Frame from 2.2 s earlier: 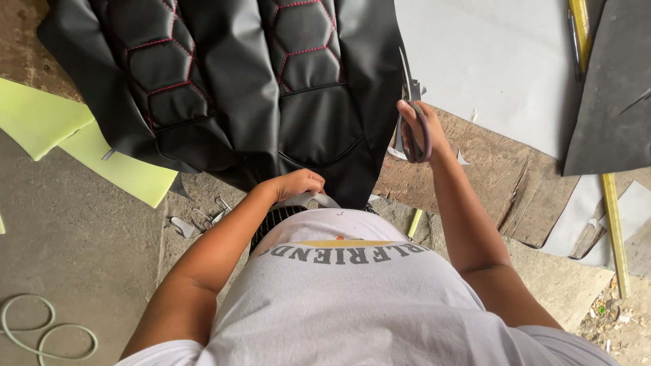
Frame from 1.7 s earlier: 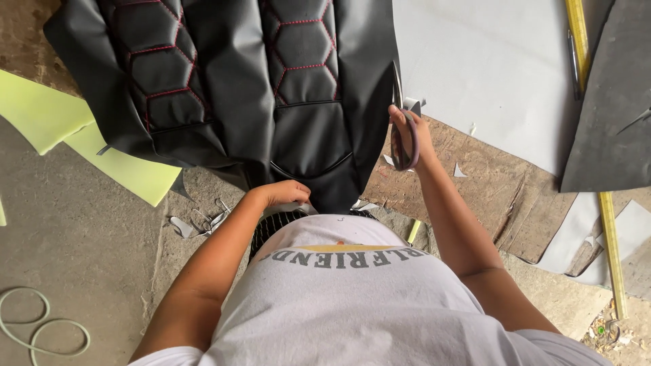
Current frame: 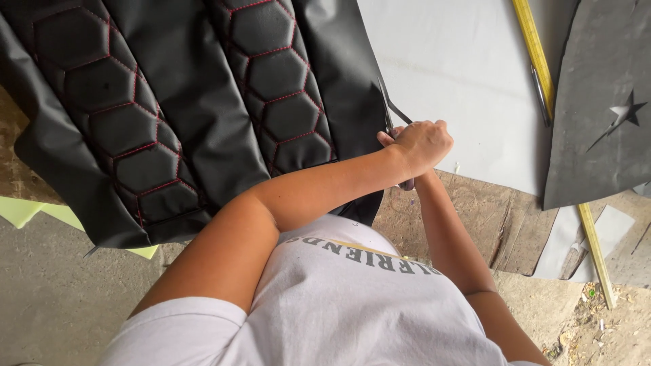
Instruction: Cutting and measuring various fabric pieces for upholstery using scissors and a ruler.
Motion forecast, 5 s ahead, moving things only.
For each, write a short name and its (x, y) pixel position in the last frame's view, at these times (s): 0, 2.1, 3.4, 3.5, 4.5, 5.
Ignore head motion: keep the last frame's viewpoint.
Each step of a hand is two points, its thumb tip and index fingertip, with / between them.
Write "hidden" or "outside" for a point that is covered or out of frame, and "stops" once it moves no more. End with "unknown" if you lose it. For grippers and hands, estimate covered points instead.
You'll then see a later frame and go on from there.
black quilted seat cover with red stitching: (188, 91) (188, 91) (222, 143) (228, 143) (243, 136) (260, 91)
scissors with dark handles: (391, 127) outside (482, 143) stops
long yellow ruler: (565, 153) (565, 153) (565, 153) (543, 85) (523, 77) (399, 70)
long gray-backed vinyl strip: (401, 114) hidden (533, 160) (527, 163) (528, 169) (553, 170)
left hand: (426, 137)/(425, 142) (470, 216)/(547, 217) (378, 212)/(390, 201) (387, 206)/(380, 187) (337, 217)/(332, 199) (62, 112)/(38, 119)
right hand: (381, 144)/(387, 153) outside (598, 142)/(606, 136) (583, 144)/(590, 140) (546, 128)/(539, 125) (401, 94)/(411, 80)

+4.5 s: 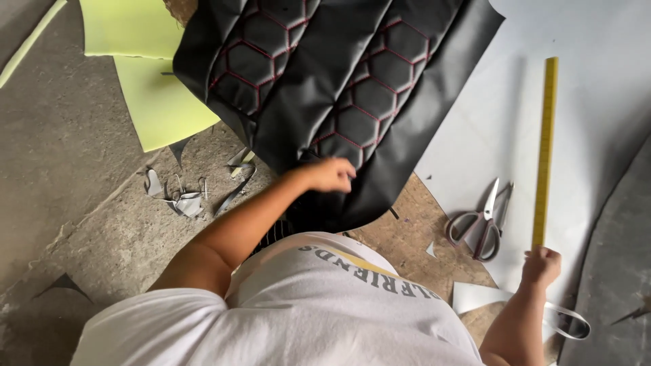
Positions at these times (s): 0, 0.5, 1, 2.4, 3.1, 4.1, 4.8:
black quilted seat cover with red stitching: (325, 86) (347, 75) (347, 59) (327, 48) (331, 49) (314, 66) (314, 74)
long yellow ruler: (542, 203) (455, 113) (398, 58) (383, 60) (379, 50) (586, 255) (596, 274)
long gray-backed vinyl strip: (503, 298) (536, 289) (529, 218) (521, 251) (519, 257) stops
left hand: (347, 184)/(352, 171) outside outside outside outside (375, 217)/(395, 192) (378, 217)/(401, 196)
right hand: (543, 247)/(537, 246) (457, 134)/(469, 131) (390, 72)/(398, 67) (434, 136)/(466, 129) (435, 132)/(468, 126) (562, 244)/(585, 245) (471, 226)/(507, 218)

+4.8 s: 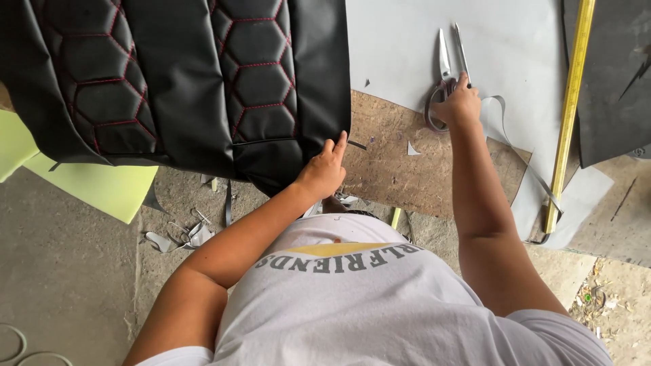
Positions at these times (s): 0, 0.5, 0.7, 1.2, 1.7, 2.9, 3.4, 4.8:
scissors with dark handles: (446, 83) (361, 153) (358, 150) (354, 136) (357, 155) (351, 150) (351, 129) (348, 62)
left hand: (337, 168)/(345, 133) (340, 168)/(345, 132) (340, 169)/(344, 133) (339, 170)/(344, 141) (339, 169)/(345, 137) (340, 172)/(345, 145) (339, 174)/(346, 142) (334, 173)/(344, 148)
right hand: (432, 108)/(462, 75) (350, 144)/(356, 151) (346, 143)/(353, 149) (344, 131)/(350, 138) (343, 151)/(352, 158) (341, 143)/(344, 150) (338, 119)/(344, 128) (330, 49)/(341, 68)

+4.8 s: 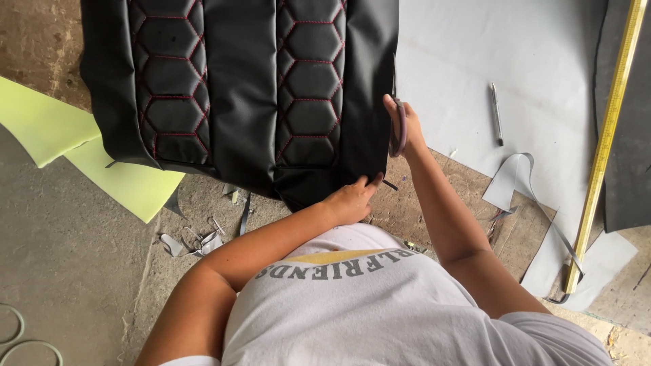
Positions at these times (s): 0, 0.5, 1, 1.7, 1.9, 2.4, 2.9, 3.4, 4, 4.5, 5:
black quilted seat cover with red stitching: (242, 81) (241, 78) (243, 76) (243, 74) (242, 71) (243, 63) (243, 60) (243, 59) (241, 66) (243, 100) (295, 90)
scissors with dark handles: (397, 108) (399, 91) (401, 73) (403, 43) (404, 30) (404, 10) outside outside outside (369, 51) (412, 104)
left hand: (367, 205)/(379, 183) (364, 202)/(379, 181) (361, 203)/(380, 182) (361, 203)/(381, 178) (361, 204)/(382, 178) (360, 203)/(382, 180) (356, 199)/(380, 180) (355, 197)/(381, 182) (357, 196)/(378, 178) (361, 196)/(367, 178) (209, 152)/(202, 144)
right hand: (382, 95)/(386, 111) (387, 76)/(388, 94) (389, 54)/(390, 74) (392, 21)/(393, 46) (394, 7)/(393, 36) outside/(396, 15) outside outside outside (366, 57)/(374, 41) unknown

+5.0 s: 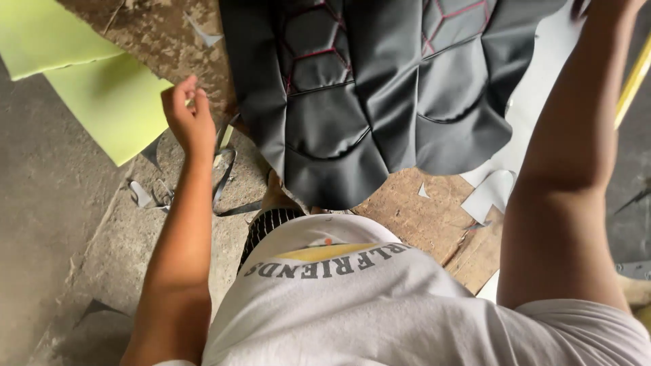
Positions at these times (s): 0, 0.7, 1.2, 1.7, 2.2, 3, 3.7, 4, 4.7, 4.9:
black quilted seat cover with red stitching: (306, 53) (373, 57) (366, 42) (357, 61) (299, 112) (301, 154) (304, 152) (305, 157) stops
scissors with dark handles: (418, 98) (456, 181) (397, 169) (394, 156) (387, 222) (434, 230) stops
left hand: (203, 91)/(198, 80) (253, 18)/outside (254, 27)/outside (260, 98)/(250, 99) unknown

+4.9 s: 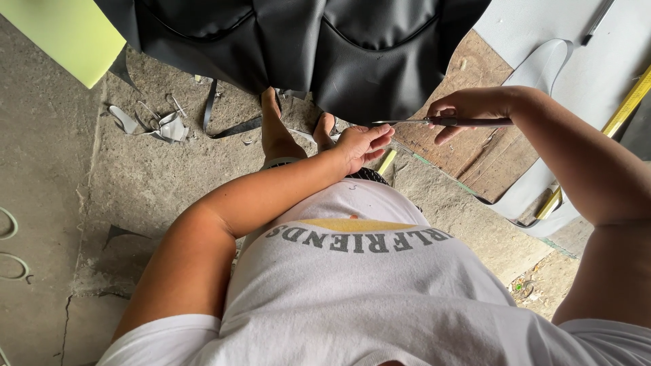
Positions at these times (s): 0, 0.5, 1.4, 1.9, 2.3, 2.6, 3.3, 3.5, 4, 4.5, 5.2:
black quilted seat cover with red stitching: (285, 39) (284, 38) (281, 35) (278, 34) (274, 27) (271, 23) (270, 18) (273, 21) (278, 22) stops
scissors with dark handles: (445, 121) (446, 123) (418, 140) (396, 148) (381, 147) (367, 139) (345, 121) (342, 123) (346, 120) (349, 124) (337, 100)
left hand: (392, 126)/(388, 129) (392, 128)/(389, 130) (392, 142)/(387, 140) (381, 151)/(376, 149) (374, 159)/(370, 154) (368, 166)/(364, 160) (332, 150)/(327, 144) (312, 86)/(301, 93) (319, 84)/(310, 87) (318, 74)/(311, 82) (318, 59)/(309, 71)
right hand: (437, 140)/(427, 124) (441, 142)/(431, 125) (407, 159)/(408, 146) (382, 158)/(387, 152) (364, 152)/(373, 153) (349, 138)/(357, 144) (330, 114)/(335, 128) (333, 114)/(329, 130) (335, 116)/(339, 131) (336, 119)/(342, 134) (326, 94)/(325, 105)

